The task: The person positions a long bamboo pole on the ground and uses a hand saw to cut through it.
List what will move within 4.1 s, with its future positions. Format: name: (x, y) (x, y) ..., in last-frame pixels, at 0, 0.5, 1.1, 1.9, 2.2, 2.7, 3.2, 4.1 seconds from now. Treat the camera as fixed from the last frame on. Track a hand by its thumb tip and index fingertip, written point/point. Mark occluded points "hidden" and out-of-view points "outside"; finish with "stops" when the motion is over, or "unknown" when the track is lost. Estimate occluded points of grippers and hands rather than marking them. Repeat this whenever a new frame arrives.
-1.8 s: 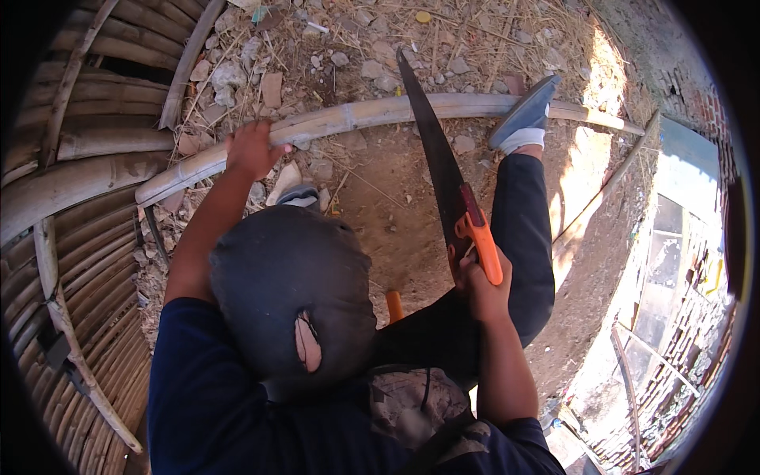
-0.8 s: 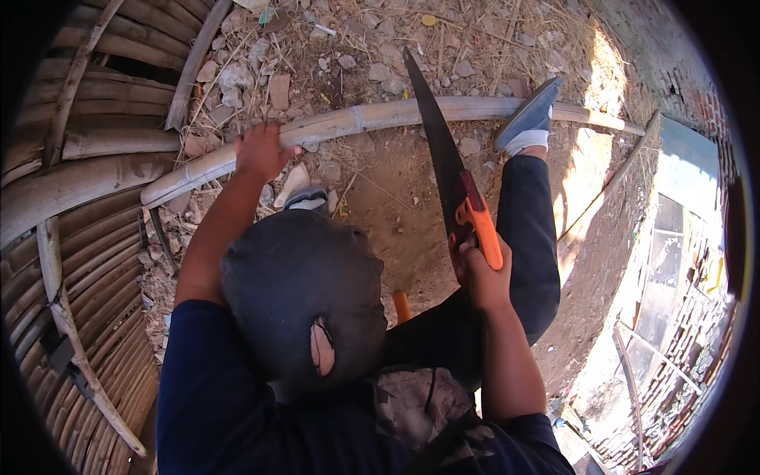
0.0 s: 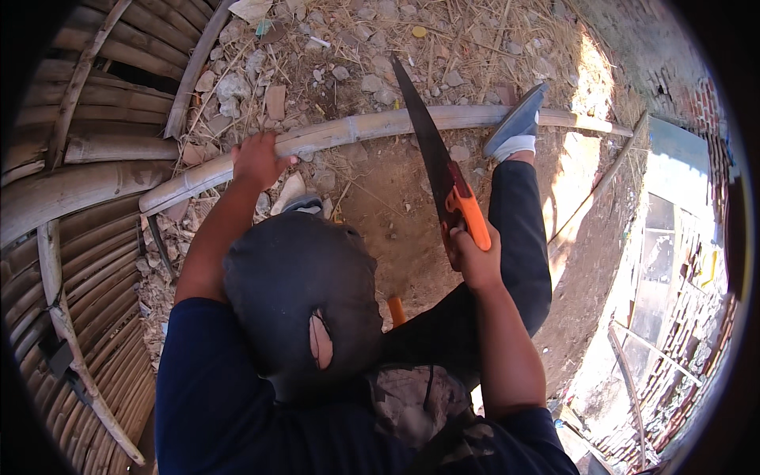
hand saw with orange handle: (442, 170) (431, 168) (442, 205) (447, 209) (441, 177) (437, 171) (432, 167) (441, 170)
right hand: (455, 238)/(458, 240) (438, 239)/(440, 240) (447, 292)/(450, 292) (464, 288)/(463, 286) (453, 251)/(455, 251) (451, 246)/(452, 244) (446, 248)/(446, 247) (453, 248)/(453, 248)

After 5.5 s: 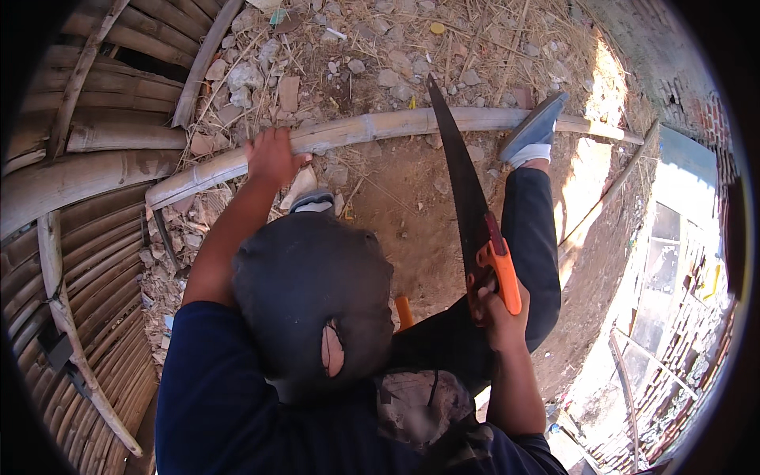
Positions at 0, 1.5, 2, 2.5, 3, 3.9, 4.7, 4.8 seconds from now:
hand saw with orange handle: (469, 205) (486, 235) (474, 204) (467, 203) (466, 202) (464, 191) (464, 197) (466, 202)
right hand: (484, 300)/(487, 298) (486, 336)/(494, 332) (479, 287)/(484, 286) (479, 288)/(485, 289) (477, 284)/(483, 286) (474, 266)/(478, 267) (470, 278)/(475, 280) (473, 282)/(477, 283)

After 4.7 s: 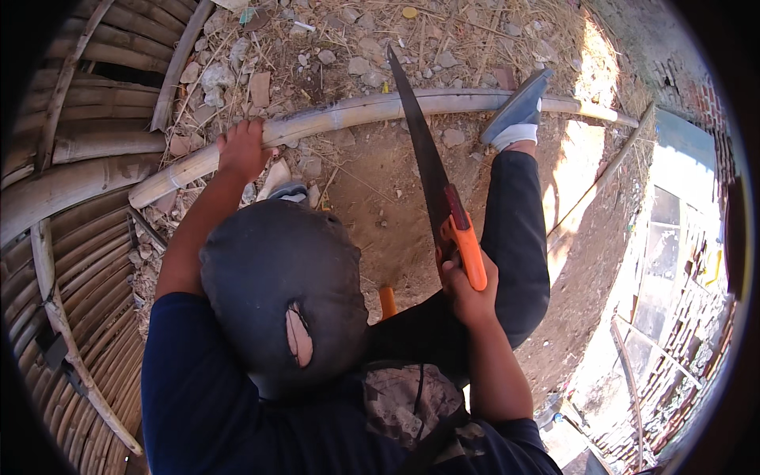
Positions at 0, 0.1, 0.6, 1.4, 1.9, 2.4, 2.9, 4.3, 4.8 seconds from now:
hand saw with orange handle: (436, 180) (438, 185) (435, 181) (433, 180) (440, 189) (437, 199) (438, 195) (429, 183) (427, 170)
right hand: (446, 266)/(451, 267) (449, 270)/(453, 271) (446, 263)/(451, 267) (442, 265)/(446, 266) (448, 278)/(450, 274) (448, 292)/(454, 292) (448, 285)/(451, 280) (438, 275)/(441, 272) (437, 253)/(439, 249)

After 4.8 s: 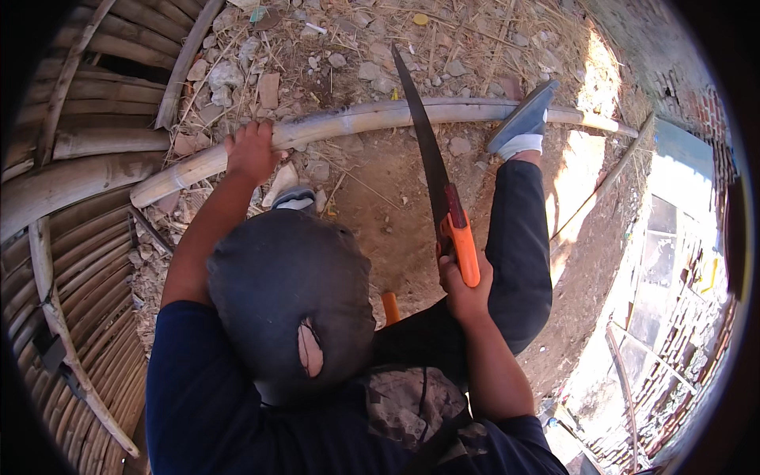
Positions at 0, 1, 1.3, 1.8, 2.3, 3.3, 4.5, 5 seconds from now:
hand saw with orange handle: (437, 178) (440, 185) (442, 196) (442, 187) (451, 210) (435, 203) (440, 215) (437, 196)
right hand: (445, 261)/(447, 257) (449, 269)/(453, 271) (449, 279)/(454, 279) (450, 270)/(454, 271) (460, 299)/(464, 299) (434, 290)/(437, 289) (444, 311)/(447, 303) (440, 292)/(444, 289)

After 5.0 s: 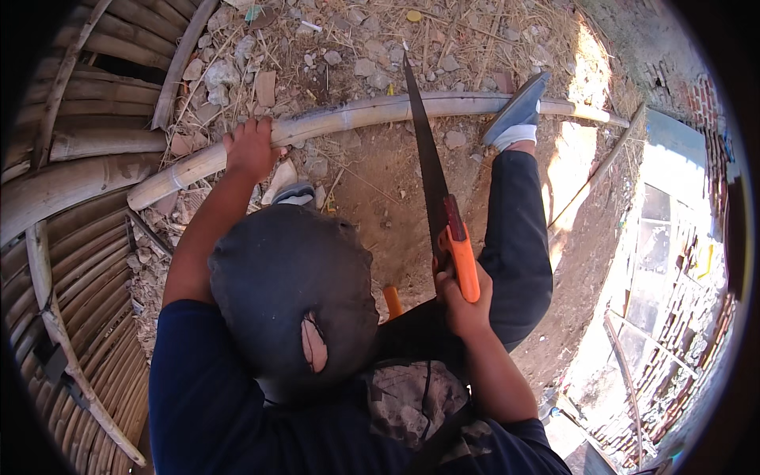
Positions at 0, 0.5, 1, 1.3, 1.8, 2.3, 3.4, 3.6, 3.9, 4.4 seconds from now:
hand saw with orange handle: (437, 188) (457, 204) (450, 194) (447, 190) (450, 191) (435, 169) (458, 192) (449, 174) (448, 171) (484, 177)
right hand: (444, 281)/(447, 278) (481, 291)/(483, 291) (459, 277)/(461, 275) (462, 277)/(462, 272) (470, 266)/(471, 267) (449, 250)/(450, 251) (486, 268)/(489, 269) (474, 249)/(477, 250) (469, 240)/(473, 243) (484, 275)/(493, 268)

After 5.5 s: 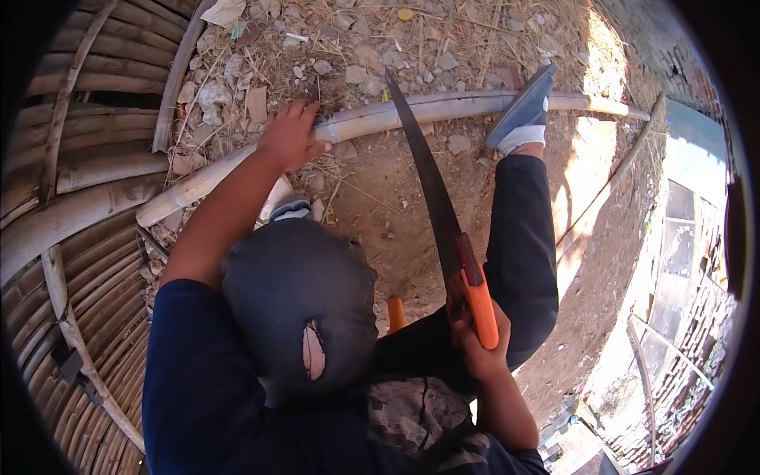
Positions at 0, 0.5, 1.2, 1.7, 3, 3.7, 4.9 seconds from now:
hand saw with orange handle: (444, 221) (437, 220) (427, 207) (442, 212) (443, 211) (432, 205) (438, 186)
right hand: (458, 326)/(461, 316) (443, 319)/(443, 306) (432, 313)/(433, 301) (464, 309)/(468, 308) (461, 312)/(464, 306) (441, 300)/(441, 295) (463, 282)/(463, 275)

